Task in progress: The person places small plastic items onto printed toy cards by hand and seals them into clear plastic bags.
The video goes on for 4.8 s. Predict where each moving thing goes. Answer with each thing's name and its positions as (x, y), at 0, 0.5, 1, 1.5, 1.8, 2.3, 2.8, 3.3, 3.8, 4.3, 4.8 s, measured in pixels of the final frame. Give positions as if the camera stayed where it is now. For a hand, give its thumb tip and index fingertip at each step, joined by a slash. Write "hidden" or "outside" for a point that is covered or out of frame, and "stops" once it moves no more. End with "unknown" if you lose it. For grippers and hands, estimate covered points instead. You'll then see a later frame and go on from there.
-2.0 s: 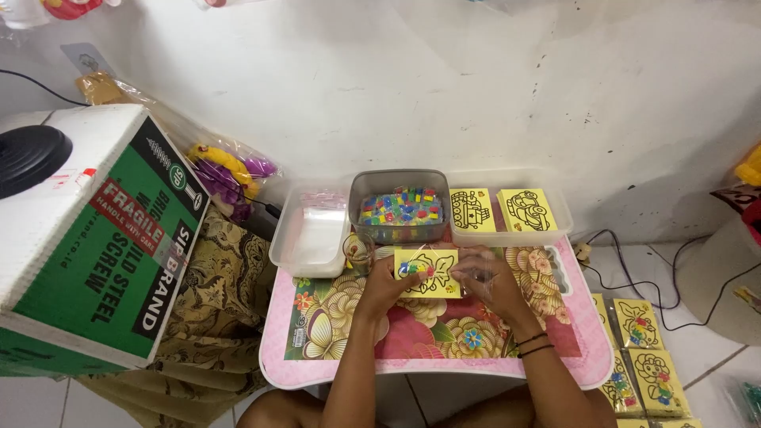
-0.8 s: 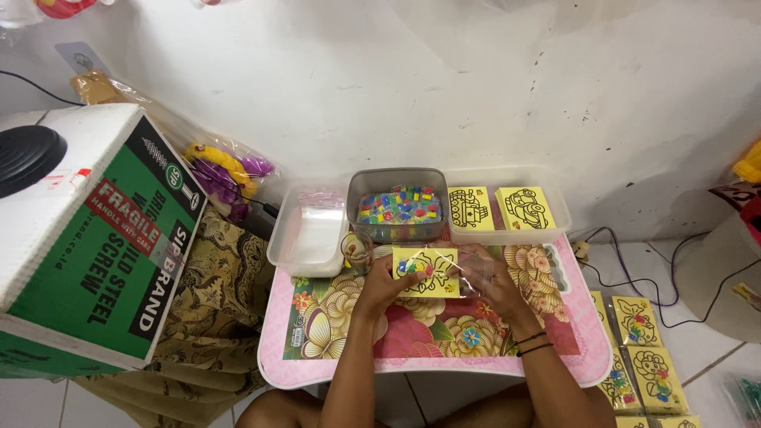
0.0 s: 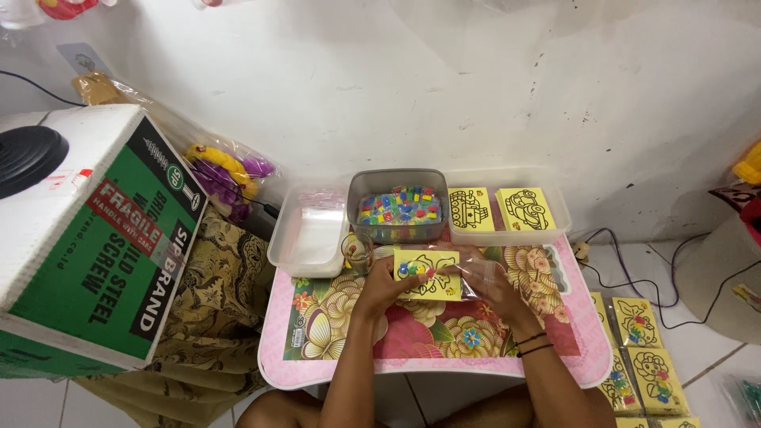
yellow fish card with small plastic items in clear bag: (428, 275) (429, 274) (429, 274) (426, 272) (425, 270) (427, 271) (432, 266) (456, 287) (455, 300) stops
left hand: (425, 280)/(420, 270) (426, 280)/(419, 271) (425, 278)/(419, 270) (422, 275)/(415, 269) (422, 273)/(416, 268) (423, 275)/(416, 269) (426, 274)/(421, 269) (422, 263)/(428, 265) (426, 270)/(424, 270) (414, 261)/(417, 267) (414, 263)/(424, 261)
right hand: (464, 272)/(438, 271) (458, 276)/(436, 260) (461, 272)/(441, 256) (463, 273)/(453, 269) (467, 269)/(449, 274) (466, 270)/(445, 265) (460, 273)/(487, 242) (475, 259)/(500, 227) (461, 268)/(478, 233) stops

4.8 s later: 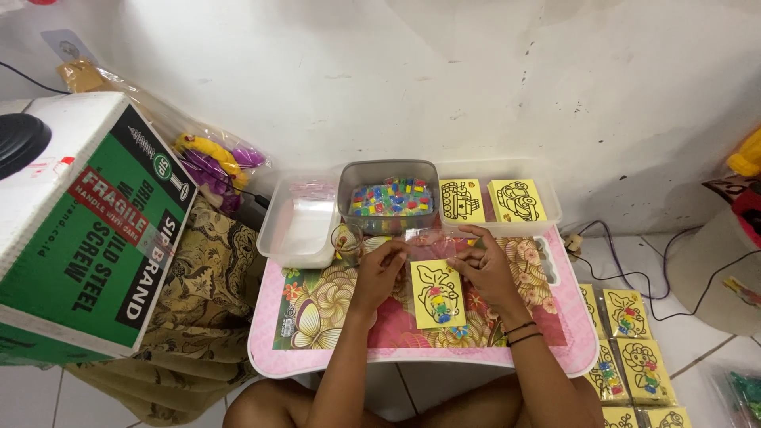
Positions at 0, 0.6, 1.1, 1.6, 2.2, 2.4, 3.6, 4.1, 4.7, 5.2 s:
left hand: (401, 255)/(411, 252) (409, 258)/(413, 254) (411, 261)/(416, 251) (413, 262)/(415, 240) (407, 256)/(412, 253) (404, 251)/(410, 253) (433, 287)/(435, 258) (425, 272)/(425, 249) (425, 274)/(424, 250) (428, 279)/(427, 253)
right hand: (447, 262)/(460, 228) (452, 257)/(465, 228) (453, 258)/(466, 228) (455, 255)/(461, 240) (452, 257)/(457, 255) (452, 257)/(458, 256) (454, 255)/(464, 249) (433, 272)/(429, 253) (432, 273)/(432, 251) (452, 263)/(450, 243)

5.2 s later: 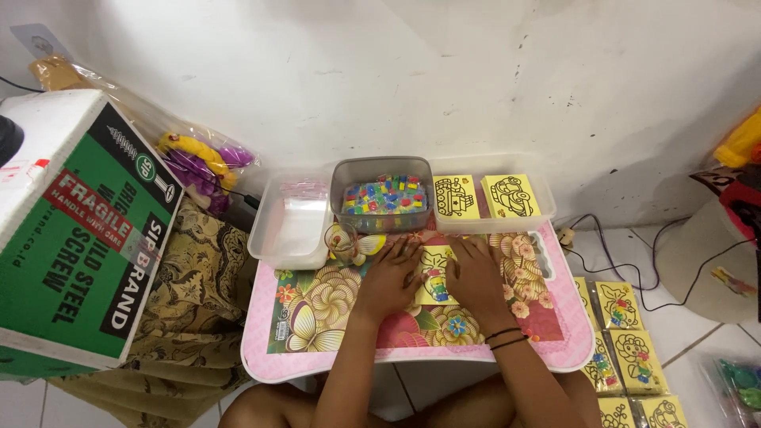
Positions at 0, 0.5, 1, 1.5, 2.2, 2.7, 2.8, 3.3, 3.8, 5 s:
yellow fish card with small plastic items in clear bag: (436, 276) (437, 276) (442, 275) (435, 275) (441, 270) (483, 273) (504, 278) (635, 309) (729, 386) (640, 340)
left hand: (425, 276)/(423, 250) (414, 264)/(413, 236) (412, 257)/(416, 242) (414, 256)/(404, 265) (415, 259)/(406, 267) (409, 257)/(406, 264) (411, 256)/(405, 262) (411, 256)/(408, 255) (414, 261)/(409, 261) (407, 263)/(402, 263)
right hand: (449, 259)/(446, 239) (452, 261)/(449, 229) (453, 259)/(462, 226) (450, 258)/(458, 229) (453, 258)/(454, 240) (495, 267)/(491, 257) (516, 273)/(512, 262) (641, 307)/(638, 293) (735, 388)/(743, 372) (627, 351)/(628, 336)

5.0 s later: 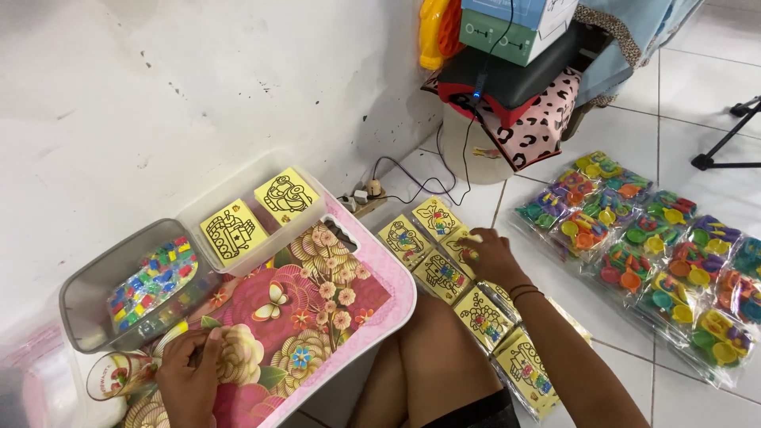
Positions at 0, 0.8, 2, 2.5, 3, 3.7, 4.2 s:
right hand: (463, 258)/(459, 244) (535, 300)/(537, 299) (511, 344)/(502, 314) (461, 323)/(459, 308) (455, 271)/(448, 242) (454, 262)/(449, 243) (310, 301)/(293, 290)

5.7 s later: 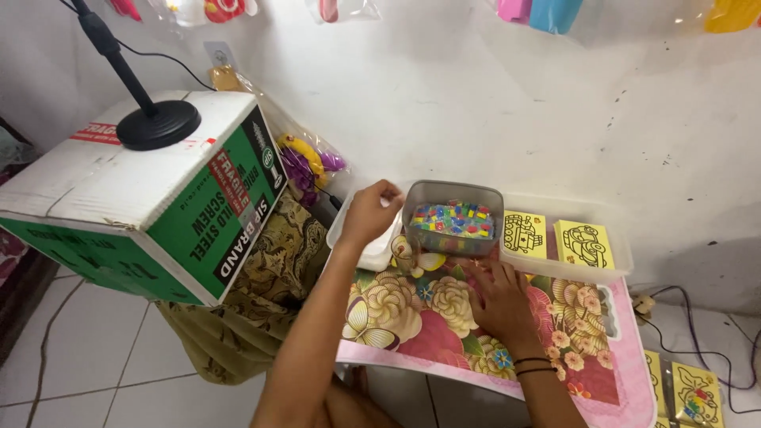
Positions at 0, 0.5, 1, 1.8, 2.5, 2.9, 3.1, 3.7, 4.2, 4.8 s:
empty clear plastic bag: hidden (378, 226) (377, 229) (445, 240) (454, 313) (446, 313) (449, 310) (471, 301) (476, 303) (475, 294)
left hand: (405, 200)/(398, 198) (376, 254)/(358, 243) (376, 221)/(371, 217) (456, 272)/(445, 272) (453, 316)/(453, 305) (437, 305)/(429, 295) (434, 306)/(436, 293) (467, 298)/(467, 275) (467, 290)/(466, 283) (469, 289)/(465, 280)
right hand: (467, 291)/(467, 265) (474, 293)/(477, 266) (470, 291)/(469, 281) (471, 292)/(472, 274) (491, 284)/(490, 264) (492, 284)/(490, 266) (486, 282)/(488, 275) (485, 297)/(483, 297) (503, 284)/(503, 289) (518, 276)/(511, 290)

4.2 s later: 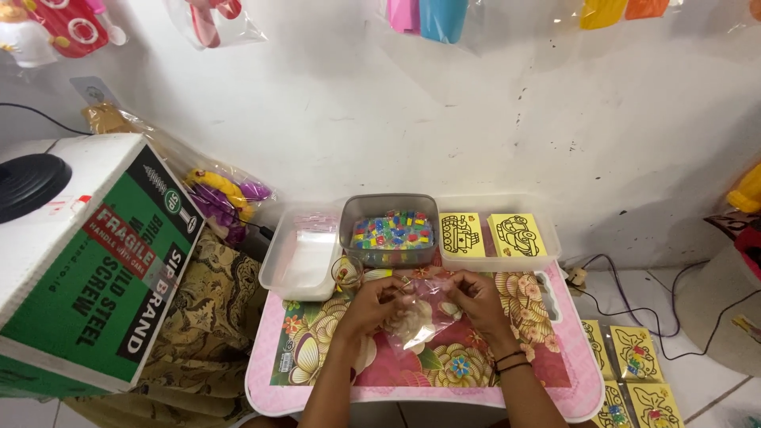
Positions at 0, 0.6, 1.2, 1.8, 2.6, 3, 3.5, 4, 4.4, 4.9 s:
yellow ship picture card: (461, 234) (461, 234) (461, 234) (461, 234) (457, 230) (458, 227) (465, 220) (474, 222) (466, 229) (503, 217)
right hand: (443, 286)/(445, 291) (455, 276)/(452, 291) (456, 275)/(446, 299) (479, 270)/(471, 281) (469, 244)/(480, 244) (463, 237)/(475, 223) (478, 228)/(481, 227) (492, 226)/(493, 223) (483, 235)/(488, 245) (516, 227)/(517, 222)

